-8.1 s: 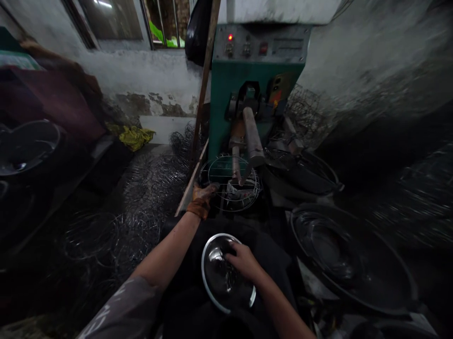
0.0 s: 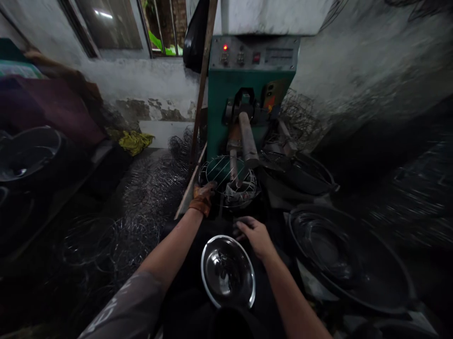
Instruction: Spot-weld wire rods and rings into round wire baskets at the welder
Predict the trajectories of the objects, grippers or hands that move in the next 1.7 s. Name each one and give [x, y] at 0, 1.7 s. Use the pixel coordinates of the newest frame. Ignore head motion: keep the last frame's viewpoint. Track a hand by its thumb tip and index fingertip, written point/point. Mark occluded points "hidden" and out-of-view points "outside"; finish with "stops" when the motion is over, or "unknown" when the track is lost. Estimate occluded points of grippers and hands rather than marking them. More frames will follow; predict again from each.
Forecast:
right hand: [234, 225]/[234, 225] [238, 204]/[236, 203]

